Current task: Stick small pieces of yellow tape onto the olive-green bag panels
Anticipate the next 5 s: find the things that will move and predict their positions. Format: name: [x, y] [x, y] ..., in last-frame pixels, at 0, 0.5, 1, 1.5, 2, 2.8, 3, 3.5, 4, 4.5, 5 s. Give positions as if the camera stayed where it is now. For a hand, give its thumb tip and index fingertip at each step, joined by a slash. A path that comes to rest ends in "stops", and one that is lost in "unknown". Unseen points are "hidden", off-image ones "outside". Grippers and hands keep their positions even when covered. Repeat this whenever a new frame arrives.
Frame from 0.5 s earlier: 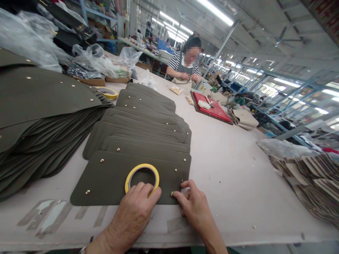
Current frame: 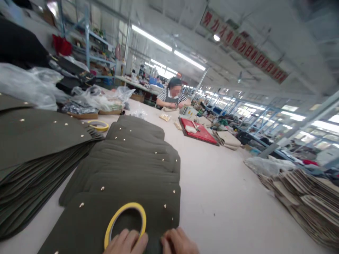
yellow tape roll: [126, 227] [128, 242] outside outside [138, 228] [138, 228] [136, 227] [138, 242] [143, 241] [146, 213] [147, 212]
olive-green bag panel: [110, 224] [110, 224] [110, 224] [110, 224] [107, 239] [105, 239] [104, 243] outside outside [103, 251] [101, 251]
small piece of yellow tape: hidden hidden hidden hidden [165, 218] [165, 216] [164, 222] [164, 229] [165, 236] stops
right hand: [167, 234]/[164, 242] [166, 252]/[162, 253] outside [164, 247]/outside [167, 218]/[165, 226] [168, 217]/[165, 222] [167, 223]/[165, 230] outside/[153, 253] [167, 253]/outside [175, 215]/[173, 220] [175, 215]/[178, 215]

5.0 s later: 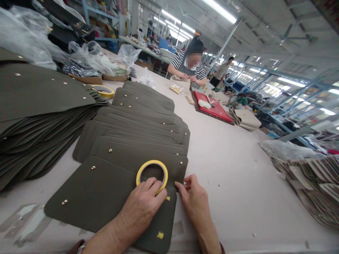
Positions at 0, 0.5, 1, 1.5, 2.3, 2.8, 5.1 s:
yellow tape roll: [152, 177] [149, 177] [150, 190] [148, 193] [153, 180] [153, 180] [155, 188]
olive-green bag panel: [111, 201] [112, 203] [113, 213] stops
small piece of yellow tape: [176, 183] [176, 181] hidden hidden [171, 204] stops
left hand: [161, 197]/[162, 197] [160, 190]/[162, 195] [160, 207]/[168, 189] [160, 212]/[168, 209] [160, 199]/[162, 200] [159, 198]/[162, 200] [165, 210]/[171, 208]
right hand: [179, 183]/[181, 184] [178, 182]/[176, 186] [176, 205]/[171, 197] [173, 209]/[165, 211] [179, 182]/[176, 186] [180, 180]/[181, 182] [171, 194]/[170, 198]

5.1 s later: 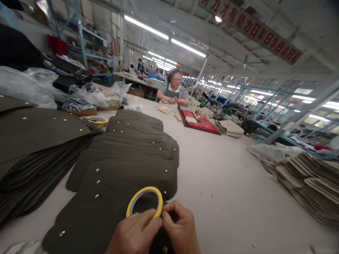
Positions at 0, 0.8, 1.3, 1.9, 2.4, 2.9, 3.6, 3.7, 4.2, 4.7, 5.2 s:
yellow tape roll: [145, 206] [141, 194] [139, 192] [140, 192] [139, 195] [142, 194] [142, 187] [142, 186] [140, 187] [139, 181] [145, 190]
olive-green bag panel: [111, 194] [110, 197] [110, 196] [105, 196] stops
left hand: [153, 225]/[160, 224] [150, 210]/[152, 210] [149, 203]/[153, 207] [149, 207]/[155, 189] [148, 213]/[154, 198] [152, 211]/[157, 210] [149, 201]/[153, 203] [149, 201]/[153, 203] [148, 198]/[152, 200] [148, 193]/[155, 193] [156, 203]/[160, 189]
right hand: [163, 213]/[162, 218] [167, 193]/[169, 189] [166, 193]/[164, 196] [166, 204]/[163, 198] [160, 210]/[151, 213] [161, 204]/[160, 208] [167, 186]/[164, 190] [167, 186]/[165, 185] [168, 189]/[164, 190] [161, 200]/[162, 206] [163, 201]/[155, 201]

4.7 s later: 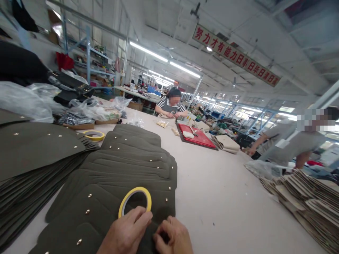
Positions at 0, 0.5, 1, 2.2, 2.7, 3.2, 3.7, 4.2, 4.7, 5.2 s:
yellow tape roll: [135, 205] [142, 218] [141, 213] [140, 216] [140, 217] [142, 210] [145, 219] [142, 216] [142, 211] [140, 212]
left hand: [145, 221]/[152, 221] [155, 236]/[159, 217] [152, 233]/[154, 241] [149, 234]/[149, 241] [149, 235]/[148, 241] [150, 231]/[153, 235] [155, 238]/[161, 217] [152, 234]/[154, 240] [150, 231]/[153, 233] [149, 233]/[152, 235]
right hand: [159, 229]/[159, 236] [162, 232]/[153, 232] [161, 227]/[159, 234] [168, 236]/[166, 243] [168, 238]/[169, 235] [166, 236]/[164, 243] [166, 237]/[158, 230] [163, 235]/[157, 238] [168, 215]/[166, 218] [168, 216]/[170, 218]

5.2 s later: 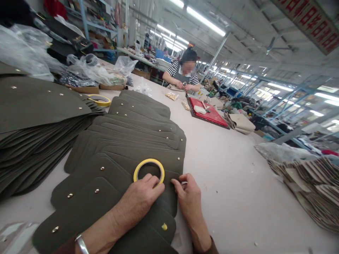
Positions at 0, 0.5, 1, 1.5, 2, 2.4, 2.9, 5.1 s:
small piece of yellow tape: [172, 181] [171, 178] [169, 204] stops
left hand: [157, 191]/[159, 192] [158, 188]/[159, 193] [162, 193]/[170, 174] [163, 195]/[167, 196] [161, 189]/[164, 194] [160, 190]/[164, 192] [157, 190]/[159, 192] [160, 198]/[167, 196]
right hand: [175, 180]/[177, 182] [174, 180]/[170, 180] [172, 193]/[169, 188] [172, 197]/[166, 200] [169, 190]/[166, 193] [178, 178]/[177, 181] [177, 183]/[177, 188] [169, 187]/[167, 190]

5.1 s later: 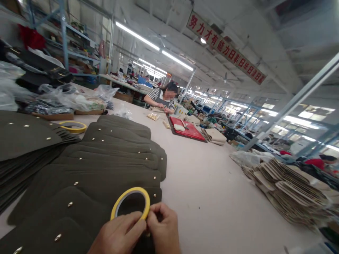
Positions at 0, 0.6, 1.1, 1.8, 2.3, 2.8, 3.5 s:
yellow tape roll: [130, 207] [130, 204] [130, 204] [129, 202] [126, 202] [123, 200] [120, 196]
left hand: [137, 229]/[145, 225] [135, 227]/[138, 229] [135, 226]/[138, 229] [137, 221]/[137, 226] [132, 215]/[135, 215] [129, 210]/[130, 210] [129, 203]/[129, 203]
right hand: [149, 215]/[147, 218] [157, 209]/[156, 215] [159, 211]/[161, 214] [160, 214]/[155, 211] [160, 207]/[159, 195] [160, 190]/[158, 185] [161, 197]/[158, 191]

